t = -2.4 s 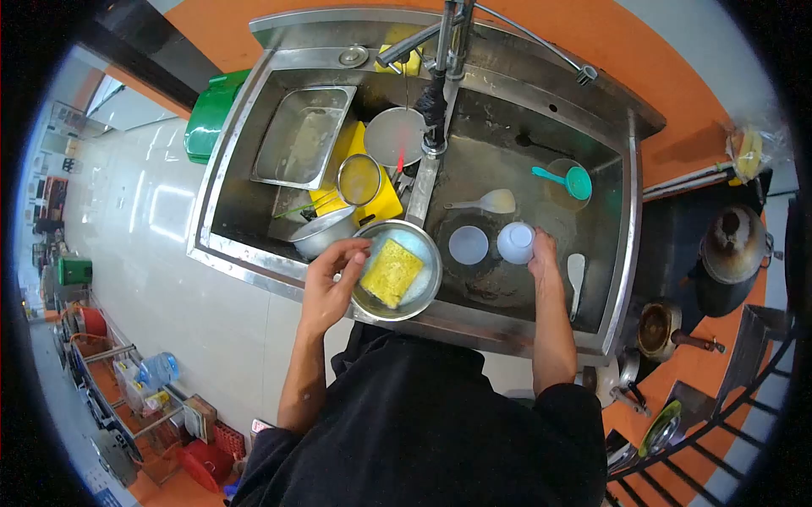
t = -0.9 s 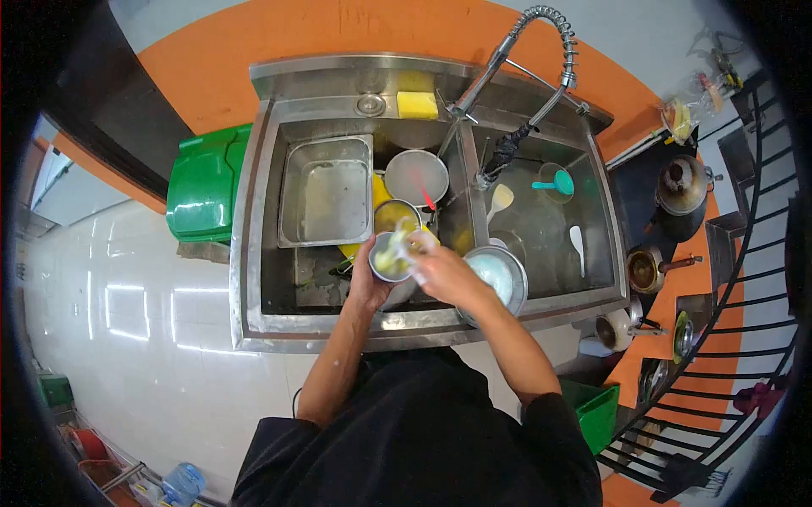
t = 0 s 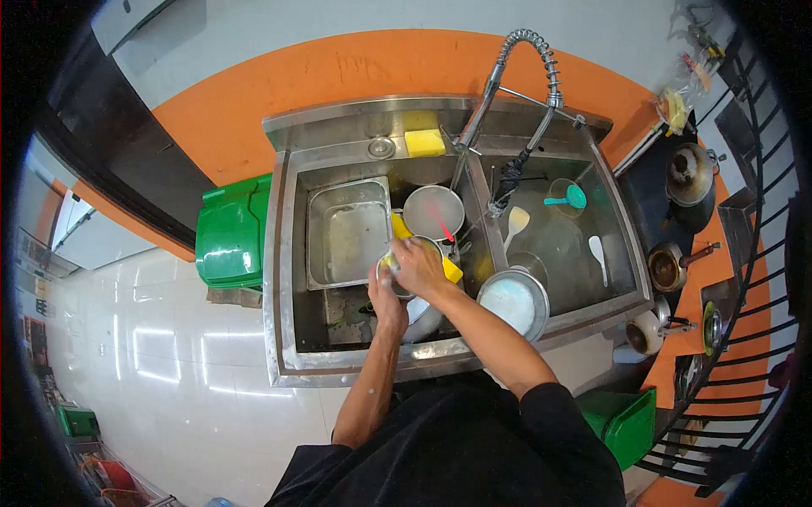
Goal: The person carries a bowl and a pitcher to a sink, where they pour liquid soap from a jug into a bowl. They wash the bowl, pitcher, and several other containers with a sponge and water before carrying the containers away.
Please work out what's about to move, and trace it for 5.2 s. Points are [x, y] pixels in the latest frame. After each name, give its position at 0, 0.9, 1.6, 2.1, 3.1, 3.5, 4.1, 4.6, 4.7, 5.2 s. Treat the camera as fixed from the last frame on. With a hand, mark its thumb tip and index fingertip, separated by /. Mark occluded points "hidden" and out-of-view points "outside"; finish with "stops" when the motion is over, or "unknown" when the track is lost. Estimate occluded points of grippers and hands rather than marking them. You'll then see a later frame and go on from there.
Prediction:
small white bowl: [392, 274] [378, 262] [388, 266] [373, 279] [384, 273] [399, 285] [394, 288] [416, 281] [432, 286] [305, 332]
soapy yellow sponge: [390, 260] hidden [408, 248] [388, 256] [384, 243] [392, 257] [417, 257] [483, 240] hidden hidden
left hand: [383, 265]/[389, 255] [379, 262]/[370, 243] [363, 261]/[384, 258] [353, 271]/[368, 265] [381, 275]/[387, 260] [391, 284]/[397, 271] [389, 278]/[398, 266] [442, 279]/[441, 263] [456, 284]/[449, 270] [330, 346]/[328, 340]
right hand: [398, 261]/[398, 249] [388, 284]/[391, 279] [408, 262]/[411, 243] [389, 280]/[390, 258] [396, 246]/[390, 239] [404, 256]/[396, 249] [417, 273]/[420, 261] [447, 271]/[443, 259] [460, 251]/[456, 245] [547, 278]/[551, 274]

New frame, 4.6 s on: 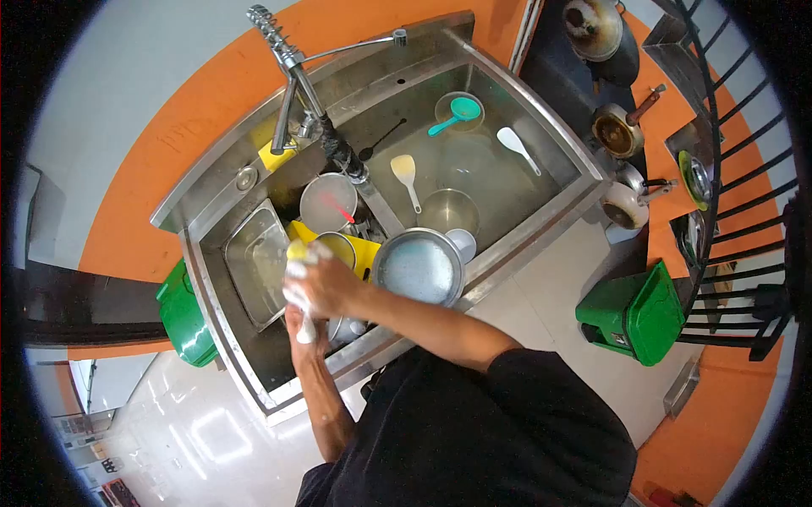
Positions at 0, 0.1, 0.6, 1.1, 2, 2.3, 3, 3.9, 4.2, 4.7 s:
small white bowl: [302, 299] [317, 297] [257, 378] [261, 399] stops
small white bowl: [461, 245] [461, 245] hidden hidden [323, 304] [328, 305] [312, 289] [300, 273] [299, 280] [290, 292]
soapy yellow sponge: [299, 252] hidden hidden hidden [407, 261] [367, 277] [291, 290] [290, 288] [301, 264] [297, 288]
left hand: [304, 296]/[303, 278] [316, 297]/[310, 283] [271, 386]/[268, 380] [272, 405]/[258, 400] [307, 316]/[301, 293] [289, 310]/[305, 294] [279, 307]/[295, 298] [288, 294]/[277, 279] [278, 296]/[277, 288] [264, 302]/[269, 290]
right hand: [295, 292]/[290, 281] [301, 266]/[299, 258] [463, 213]/[467, 206] [459, 213]/[461, 210] [405, 284]/[391, 272] [370, 288]/[347, 270] [296, 307]/[289, 302] [292, 282]/[293, 271] [290, 271]/[294, 255] [305, 288]/[282, 272]

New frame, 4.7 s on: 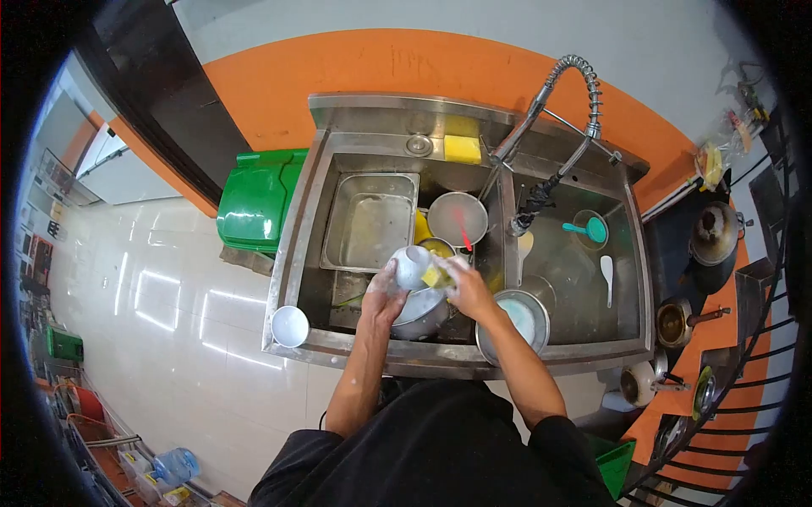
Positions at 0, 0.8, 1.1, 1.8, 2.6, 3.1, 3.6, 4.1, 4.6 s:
small white bowl: [410, 266] [398, 280] [414, 297] [396, 281] [457, 224] [487, 175] [479, 187] [477, 184] [490, 178]
soapy yellow sponge: [435, 273] [391, 259] [403, 248] [397, 251] [507, 323] [503, 338] stops
left hand: [393, 258]/[404, 252] [402, 284]/[408, 271] [404, 294]/[413, 283] [401, 271]/[408, 256] [457, 221]/[457, 217] [474, 166]/[479, 169] [474, 166]/[487, 171] [485, 187]/[488, 186] [487, 178]/[490, 172]
right hand: [443, 278]/[439, 251] [400, 270]/[401, 259] [400, 256]/[403, 255] [394, 255]/[401, 250] [497, 318]/[520, 301] [480, 184]/[494, 177] [482, 162]/[484, 169] [492, 175]/[490, 169] [499, 179]/[500, 163]

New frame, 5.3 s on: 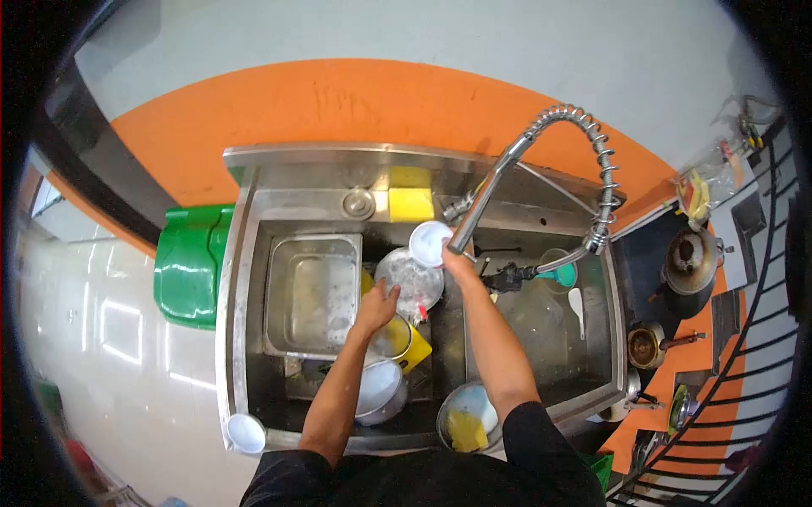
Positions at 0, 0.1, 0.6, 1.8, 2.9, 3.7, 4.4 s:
small white bowl: [246, 433] [246, 433] [246, 433] [463, 245] [429, 256] [464, 250] [382, 263]
small white bowl: [430, 243] [421, 255] [430, 246] [452, 296] hidden [486, 263] [426, 247]
left hand: [397, 288]/[384, 278] [371, 310]/[359, 298] [239, 430]/[215, 423] [446, 249]/[448, 235] [441, 259]/[441, 250] [463, 246]/[462, 232] [372, 268]/[370, 243]
right hand: [435, 240]/[436, 235] [433, 247]/[431, 243] [445, 241]/[443, 221] [472, 287]/[469, 268] [454, 253]/[446, 235] [497, 265]/[509, 253] [439, 243]/[433, 238]

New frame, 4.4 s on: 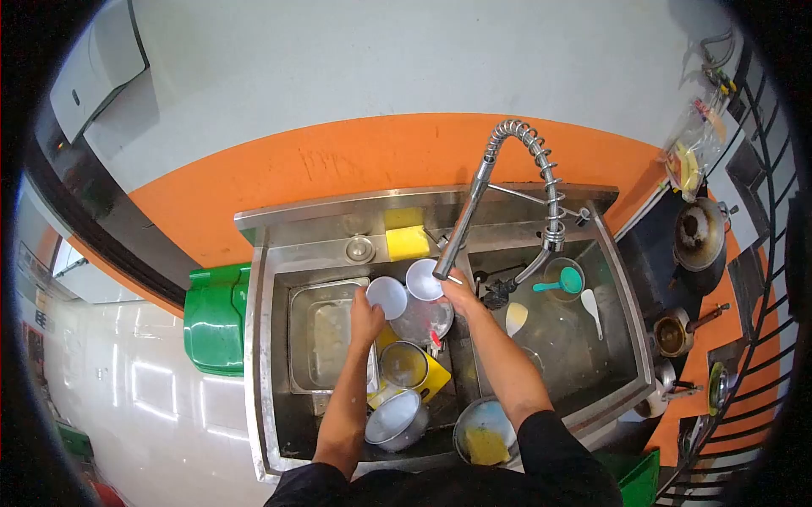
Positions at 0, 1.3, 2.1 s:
small white bowl: [386, 298] [406, 283] [407, 317]
small white bowl: [425, 279] [434, 289] [425, 311]
left hand: [376, 303]/[371, 282] [394, 288]/[397, 270] [410, 307]/[413, 306]
right hand: [435, 272]/[431, 270] [443, 280]/[440, 275] [441, 313]/[435, 287]

